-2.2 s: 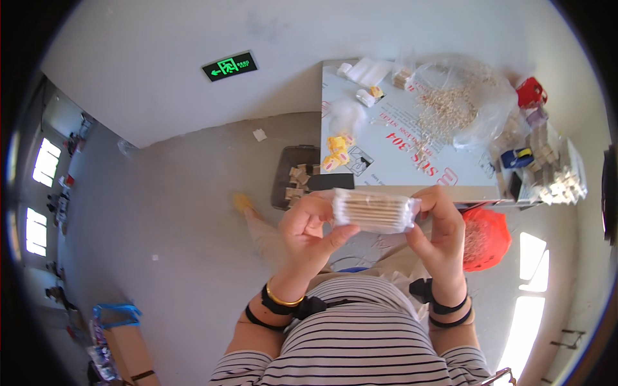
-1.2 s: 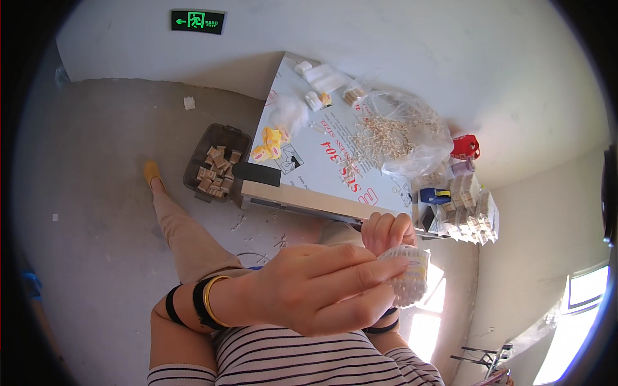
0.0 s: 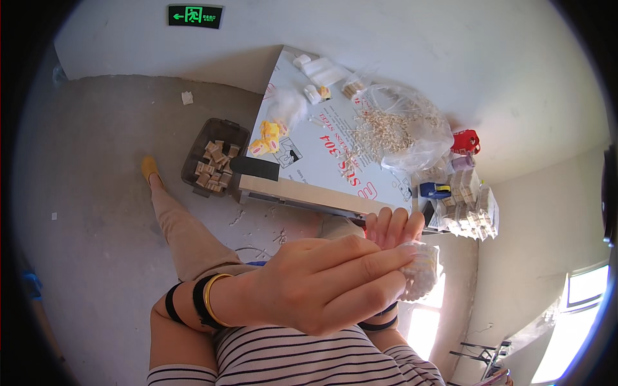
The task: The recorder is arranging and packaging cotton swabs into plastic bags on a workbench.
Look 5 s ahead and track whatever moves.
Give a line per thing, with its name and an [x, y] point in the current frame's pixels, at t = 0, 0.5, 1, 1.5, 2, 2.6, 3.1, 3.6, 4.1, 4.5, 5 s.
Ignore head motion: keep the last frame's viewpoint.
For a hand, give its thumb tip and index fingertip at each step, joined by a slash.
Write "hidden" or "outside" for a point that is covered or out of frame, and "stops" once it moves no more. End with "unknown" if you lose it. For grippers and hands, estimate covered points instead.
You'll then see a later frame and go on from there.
small clear bag of cotton swabs: [419, 270] [419, 270] [418, 268] [413, 267] [412, 270] [395, 255] [322, 201] [323, 214] [338, 236] [345, 239] [340, 249]
left hand: [396, 283]/[393, 275] [393, 284]/[394, 276] [393, 283]/[389, 275] [394, 276]/[384, 278] [394, 284]/[388, 293] [367, 269]/[366, 262] [306, 213]/[299, 158] [318, 237]/[320, 204] [331, 253]/[338, 221] [331, 244]/[340, 220] [333, 246]/[339, 227]
right hand: [416, 248]/[406, 240] [416, 245]/[405, 239] [424, 245]/[404, 234] [424, 248]/[400, 228] [412, 241]/[395, 223] [420, 243]/[395, 223] [369, 225]/[373, 208] [335, 231]/[344, 197] [348, 239]/[354, 214] [355, 248]/[367, 221] [355, 258]/[367, 236]

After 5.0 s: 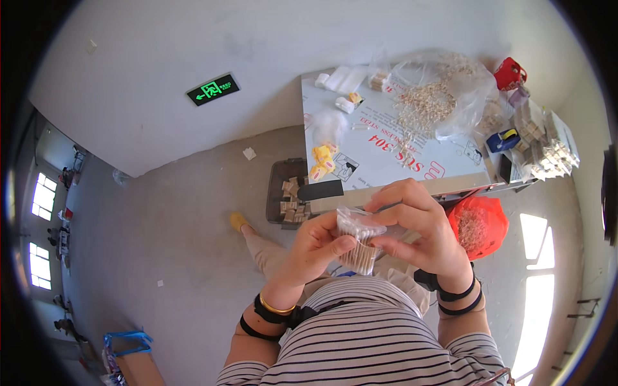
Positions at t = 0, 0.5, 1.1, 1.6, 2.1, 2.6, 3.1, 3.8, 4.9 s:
small clear bag of cotton swabs: [358, 241] [354, 245] [351, 238] [355, 235] [354, 220] [373, 215] [379, 218] [385, 218] [378, 221]
left hand: [349, 240]/[363, 221] [354, 254]/[361, 222] [349, 247]/[351, 217] [361, 252]/[361, 222] [359, 236]/[351, 191] [392, 219]/[363, 171] [389, 220]/[373, 168] [376, 237]/[370, 167] [366, 236]/[369, 165]
right hand: [376, 246]/[373, 223] [377, 247]/[378, 234] [370, 242]/[374, 207] [364, 253]/[353, 232] [375, 212]/[372, 198] [379, 191]/[366, 195] [383, 196]/[362, 197] [384, 217]/[372, 197] [390, 231]/[372, 207]

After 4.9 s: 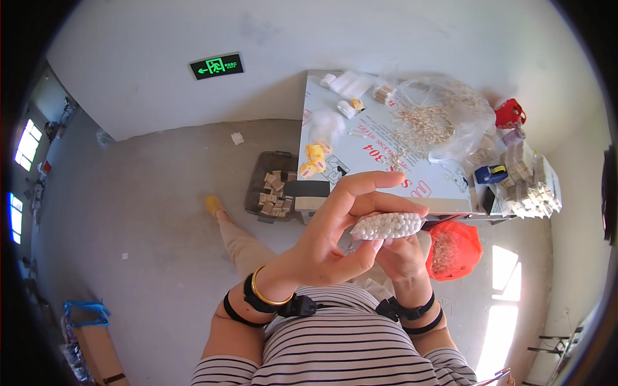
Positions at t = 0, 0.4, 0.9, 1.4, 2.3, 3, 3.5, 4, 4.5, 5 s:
small clear bag of cotton swabs: [385, 228] [397, 257] [394, 263] [358, 195] [344, 193] [342, 201] [341, 202] [357, 196] [374, 220] [378, 232]
left hand: [376, 241]/[397, 172] [381, 266]/[415, 212] [388, 267]/[415, 227] [349, 199]/[338, 169] [342, 189]/[340, 188] [341, 199]/[334, 198] [347, 211]/[348, 195] [366, 203]/[369, 187] [372, 230]/[368, 173] [361, 239]/[370, 202]
right hand: [391, 239]/[375, 213] [380, 219]/[372, 220] [394, 226]/[384, 222] [372, 194]/[375, 188] [353, 188]/[353, 190] [347, 200]/[355, 201] [347, 204]/[353, 204] [369, 193]/[374, 193] [382, 233]/[384, 212] [387, 243]/[390, 225]

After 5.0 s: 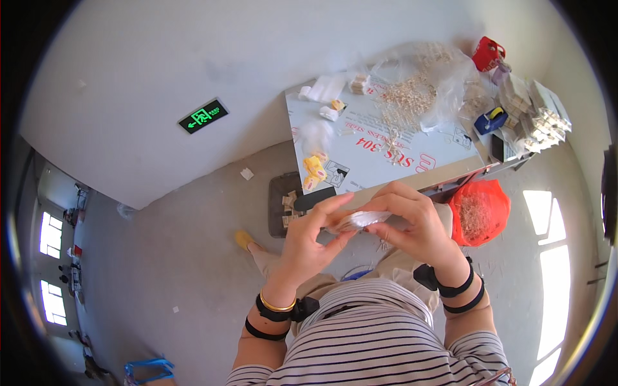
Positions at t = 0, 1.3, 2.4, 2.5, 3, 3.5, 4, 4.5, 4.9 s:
small clear bag of cotton swabs: [361, 221] [369, 261] [340, 200] [344, 200] [343, 202] [340, 193] [348, 198] [350, 206] [337, 202]
left hand: [352, 232]/[345, 196] [386, 264]/[379, 227] [335, 218]/[327, 197] [339, 219]/[332, 198] [333, 220]/[338, 202] [331, 192]/[330, 190] [340, 194]/[339, 198] [347, 204]/[342, 206] [329, 198]/[339, 199]
right hand: [372, 229]/[367, 211] [364, 241]/[346, 221] [363, 198]/[356, 188] [355, 201]/[350, 190] [347, 199]/[343, 185] [348, 191]/[348, 184] [356, 194]/[360, 196] [356, 201]/[360, 203] [352, 206]/[354, 204]

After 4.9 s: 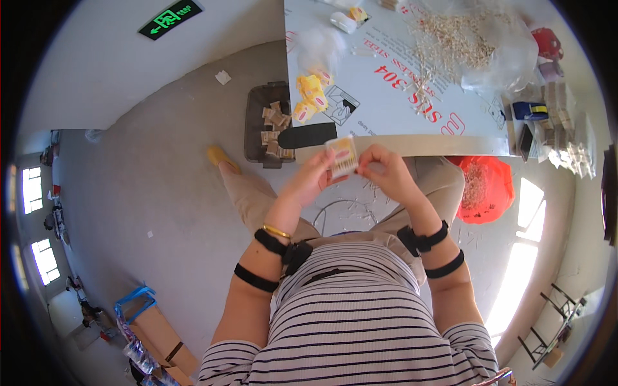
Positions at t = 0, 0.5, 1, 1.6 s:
small clear bag of cotton swabs: [342, 156] [354, 215] [364, 277] [361, 315]
left hand: [332, 150]/[343, 149] [361, 234]/[368, 208] [367, 299]/[376, 294] [379, 321]/[378, 351]
right hand: [361, 169]/[365, 167] [357, 218]/[352, 199] [369, 255]/[361, 238] [367, 275]/[359, 259]

